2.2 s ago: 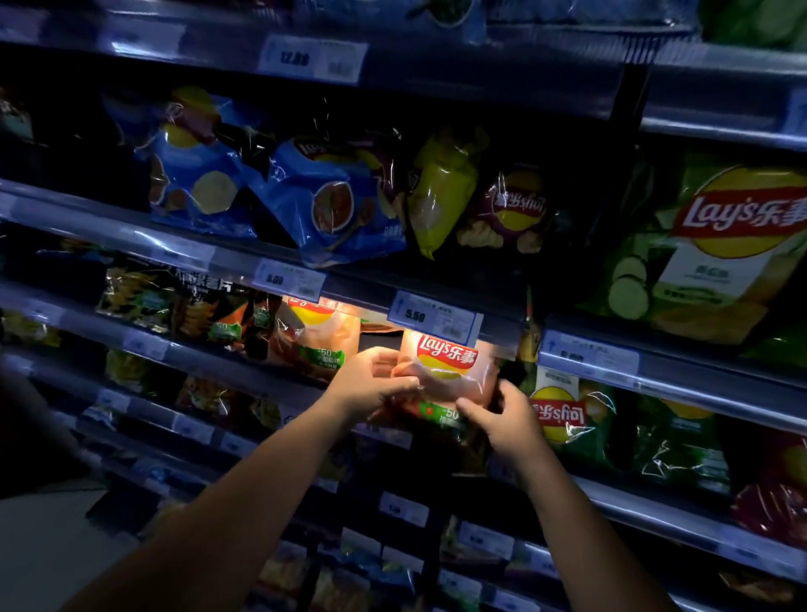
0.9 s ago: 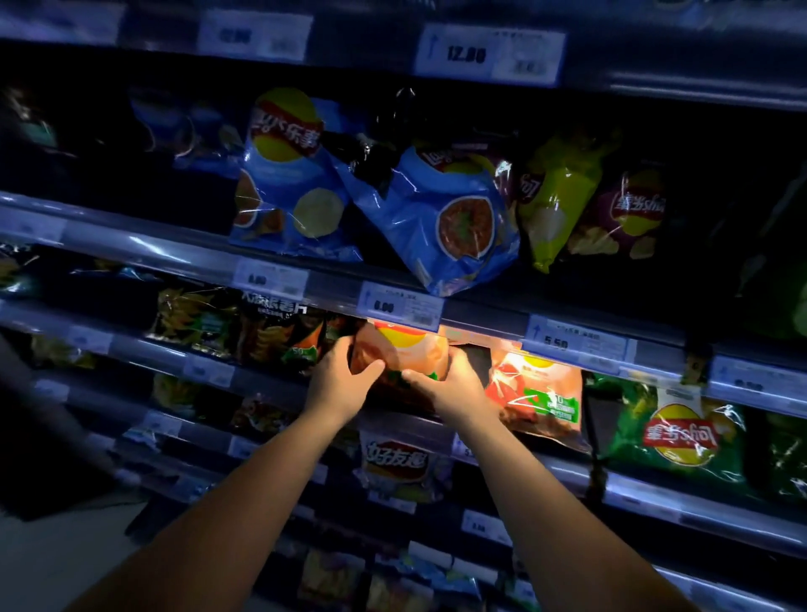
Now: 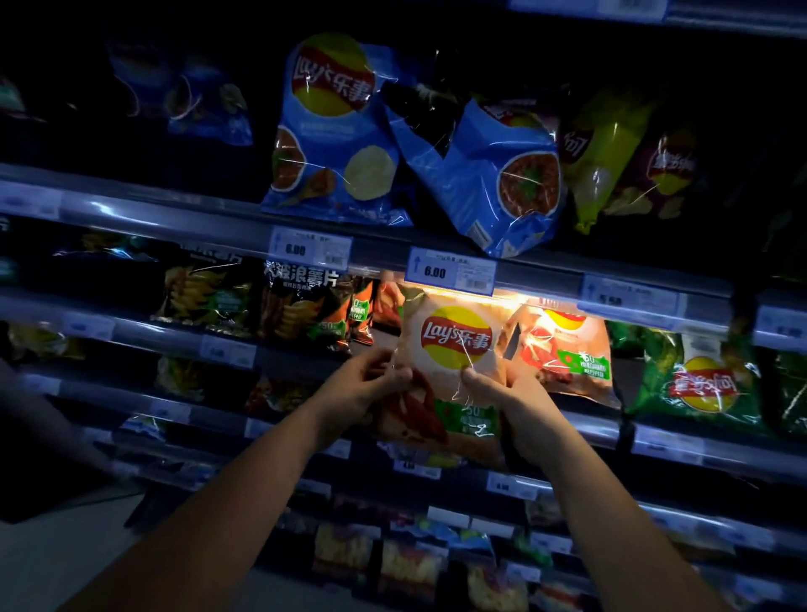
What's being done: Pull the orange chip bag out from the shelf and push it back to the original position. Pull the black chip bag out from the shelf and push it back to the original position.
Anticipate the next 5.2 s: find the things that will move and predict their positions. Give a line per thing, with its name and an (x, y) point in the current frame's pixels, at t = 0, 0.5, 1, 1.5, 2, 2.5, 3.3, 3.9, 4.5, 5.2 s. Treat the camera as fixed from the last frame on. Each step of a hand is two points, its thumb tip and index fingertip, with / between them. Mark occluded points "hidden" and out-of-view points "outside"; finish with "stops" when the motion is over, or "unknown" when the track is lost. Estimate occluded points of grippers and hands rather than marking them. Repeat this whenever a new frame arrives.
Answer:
orange Lay's chip bag: (448, 376) (459, 420) (479, 392) (451, 334) (452, 330) stops
black and red chip bag: (303, 304) (303, 304) (303, 304) (303, 304) (303, 304) (303, 304) (282, 302) (291, 336) (263, 383) (294, 318)
left hand: (413, 369)/(415, 359) (390, 339)/(408, 351) (419, 329)/(441, 366) (432, 330)/(416, 319) (424, 345)/(408, 317) (296, 307)/(284, 298) (264, 275)/(263, 266) (239, 347)/(261, 319) (220, 301)/(228, 306) (277, 332)/(281, 325)
right hand: (464, 376)/(455, 363) (483, 428)/(465, 399) (499, 397)/(487, 383) (478, 338)/(492, 326) (486, 338)/(496, 318) (376, 343)/(375, 328) (299, 295)/(319, 291) (291, 332)/(312, 330) (285, 347)/(290, 357) (290, 330)/(323, 325)

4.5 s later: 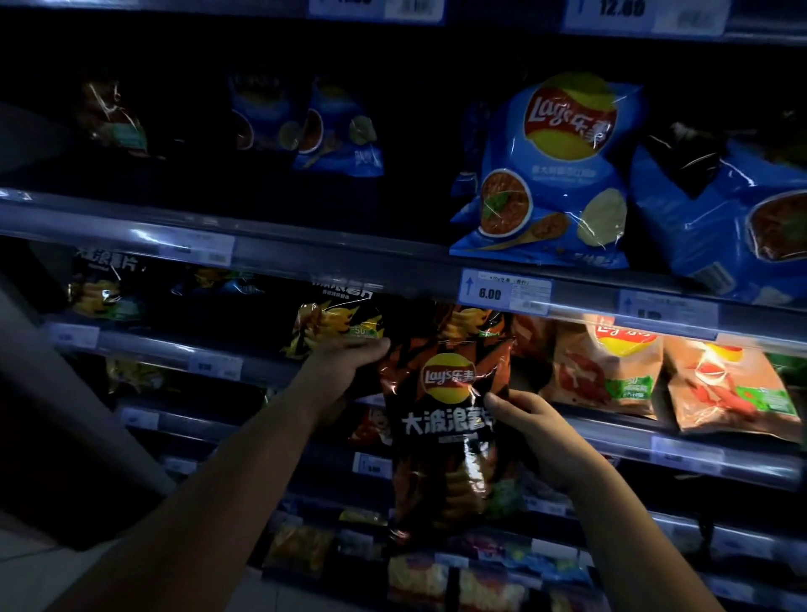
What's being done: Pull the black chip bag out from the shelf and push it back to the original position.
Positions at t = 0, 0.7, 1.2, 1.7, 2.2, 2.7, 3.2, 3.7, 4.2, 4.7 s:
black and red chip bag: (450, 435) (464, 362) (469, 341) (473, 349) stops
black and yellow chip bag: (337, 318) (337, 318) (337, 318) (337, 318) (331, 319) (330, 344) (334, 391) (334, 441) (355, 407) (341, 337)
left hand: (390, 347)/(399, 352) (451, 378)/(444, 368) (452, 358)/(429, 326) (420, 346)/(407, 313) (308, 319)/(296, 311) (308, 332)/(294, 312) (296, 407)/(305, 392) (278, 341)/(284, 354) (261, 325)/(295, 349) (304, 346)/(296, 324)
right hand: (480, 398)/(464, 404) (482, 379)/(485, 367) (477, 365)/(500, 336) (484, 360)/(497, 359) (321, 317)/(376, 313) (312, 326)/(361, 325) (351, 392)/(362, 384) (345, 420)/(348, 404) (367, 380)/(371, 381) (338, 342)/(384, 326)

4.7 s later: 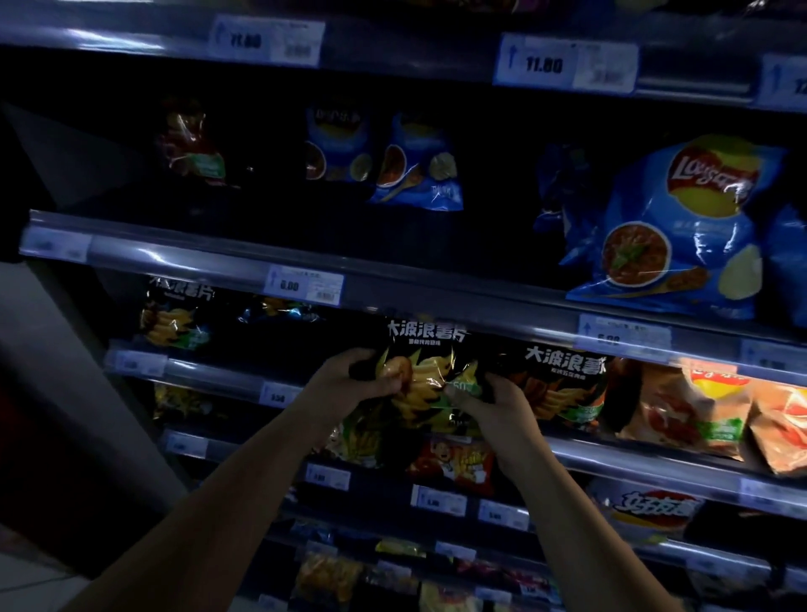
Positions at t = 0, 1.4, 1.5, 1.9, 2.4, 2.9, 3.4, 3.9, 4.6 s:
black and blue chip bag: (177, 314) (177, 314) (177, 314) (170, 311) (151, 325) (163, 390) (207, 405) (206, 348) (201, 316)
left hand: (399, 384)/(382, 358) (235, 362)/(233, 353) (199, 352)/(197, 343) (135, 314)/(131, 304) (113, 325)/(119, 306) (103, 327)/(136, 333) (138, 315)/(162, 326) (159, 363)/(176, 368) (166, 325)/(165, 313)
right hand: (441, 382)/(470, 362) (315, 377)/(310, 373) (282, 364)/(277, 362) (137, 307)/(211, 307) (112, 310)/(190, 307) (132, 372)/(194, 364) (181, 388)/(269, 373) (188, 314)/(274, 325) (197, 335)/(226, 330)

